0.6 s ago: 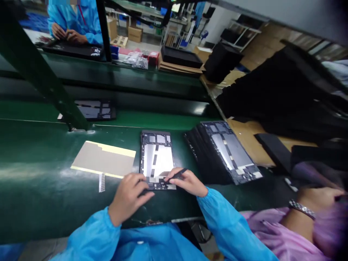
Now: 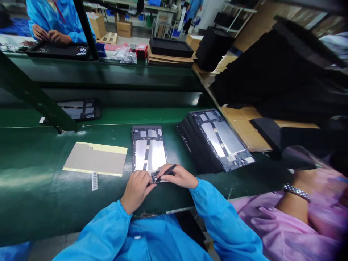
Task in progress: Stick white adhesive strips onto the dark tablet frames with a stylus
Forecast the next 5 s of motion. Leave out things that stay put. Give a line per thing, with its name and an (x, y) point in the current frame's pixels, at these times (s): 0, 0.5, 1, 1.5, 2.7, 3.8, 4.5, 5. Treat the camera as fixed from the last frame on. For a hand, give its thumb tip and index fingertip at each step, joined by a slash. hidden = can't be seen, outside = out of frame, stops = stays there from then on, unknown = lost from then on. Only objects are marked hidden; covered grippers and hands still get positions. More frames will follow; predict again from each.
black tweezer-like stylus: (168, 170) (168, 175) (173, 167) (122, 178) (176, 187) (172, 188) stops
small white adhesive strip card: (95, 181) (95, 181) (95, 181) (92, 178) (98, 173) (99, 177) stops
left hand: (154, 182)/(151, 184) (153, 181)/(152, 182) (155, 180)/(154, 179) (90, 178)/(92, 180) (117, 186)/(112, 179) (147, 182)/(148, 182) (146, 185)/(152, 183) (147, 186)/(152, 183)
right hand: (161, 178)/(158, 177) (162, 183)/(158, 180) (169, 171)/(168, 167) (109, 184)/(110, 180) (167, 185)/(166, 183) (162, 185)/(161, 184) stops

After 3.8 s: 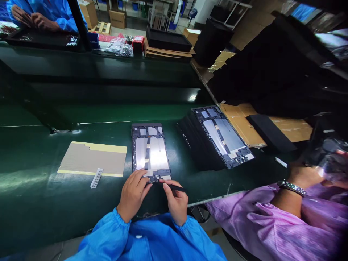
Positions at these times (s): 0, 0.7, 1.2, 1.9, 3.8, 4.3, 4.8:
black tweezer-like stylus: (174, 187) (174, 187) (174, 189) (179, 191) (222, 162) (177, 172) (155, 172)
dark tablet frame: (221, 135) (221, 135) (221, 135) (221, 135) (194, 155) (156, 167) (154, 164)
left hand: (149, 182)/(150, 181) (149, 186)/(154, 182) (149, 186)/(154, 183) (148, 187)/(154, 183) (185, 163)/(165, 144) (148, 179)/(137, 163) (97, 182)/(97, 183)
right hand: (165, 184)/(163, 183) (164, 184)/(162, 184) (164, 185)/(162, 184) (175, 189)/(171, 190) (214, 161)/(211, 158) (174, 170)/(170, 165) (153, 165)/(146, 173)

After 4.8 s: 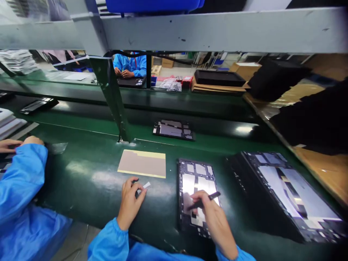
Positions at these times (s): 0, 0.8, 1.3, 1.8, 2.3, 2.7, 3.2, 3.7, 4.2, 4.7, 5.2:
black tweezer-like stylus: (203, 201) (183, 201) (214, 214) (237, 219) (233, 225) (228, 223) (227, 224) (227, 224) (227, 225) (246, 225) (230, 224)
small white adhesive strip card: (144, 187) (158, 195) (147, 188) (140, 180) stops
left hand: (144, 189)/(143, 189) (159, 194)/(155, 187) (150, 194)/(141, 185) (190, 214)/(198, 213) (196, 207)/(199, 209) (197, 206)/(199, 207) (196, 206)/(198, 207) (195, 207)/(198, 208) (196, 208)/(201, 208) (197, 209)/(202, 209) (194, 208)/(199, 209)
right hand: (203, 193)/(192, 199) (175, 199)/(175, 195) (202, 210)/(201, 208) (224, 207)/(222, 207) (219, 217)/(218, 216) (214, 215)/(212, 214) (212, 215)/(212, 214) (213, 215)/(213, 214) (212, 215)/(213, 214) (233, 213)/(233, 214) (215, 216)/(213, 214)

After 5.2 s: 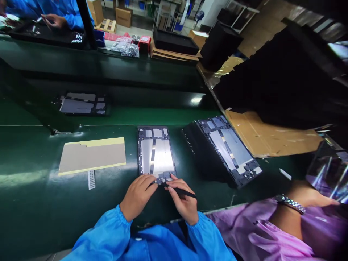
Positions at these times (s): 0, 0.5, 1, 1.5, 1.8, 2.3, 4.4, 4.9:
black tweezer-like stylus: (181, 191) (179, 192) (182, 194) (180, 196) (180, 196) (179, 195) (181, 185) (173, 192)
left hand: (153, 187)/(157, 187) (153, 187)/(157, 186) (154, 187)/(157, 187) (153, 188)/(157, 186) (153, 187)/(158, 186) (154, 188)/(159, 185) (136, 191)/(145, 183) (133, 198)/(142, 188)
right hand: (170, 188)/(168, 188) (169, 188)/(167, 188) (172, 189)/(171, 189) (169, 190)/(168, 189) (169, 189)/(168, 189) (169, 189)/(168, 189) (169, 183)/(166, 180) (163, 193)/(163, 183)

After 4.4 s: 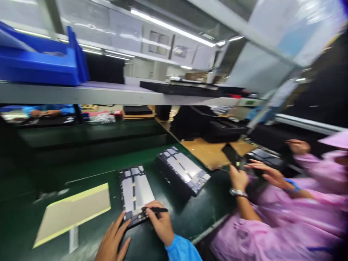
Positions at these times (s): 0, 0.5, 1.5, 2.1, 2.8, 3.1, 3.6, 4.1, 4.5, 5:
black tweezer-like stylus: (156, 210) (152, 219) (160, 224) (160, 223) (161, 226) (160, 229) (161, 205) (81, 188) (81, 190) (142, 197)
left hand: (122, 239)/(129, 223) (120, 252)/(127, 231) (138, 226)/(138, 220) (136, 225)/(138, 219) (136, 226)/(139, 218) (136, 226)/(139, 218) (122, 229)/(124, 219) (70, 219)/(73, 215) (71, 218)/(74, 215) (101, 226)/(104, 220)
right hand: (146, 210)/(145, 210) (143, 221)/(144, 215) (151, 224)/(152, 224) (152, 223)/(150, 223) (152, 226)/(149, 224) (151, 228)/(149, 227) (152, 206)/(152, 203) (73, 196)/(79, 191) (72, 199)/(79, 193) (136, 201)/(139, 198)

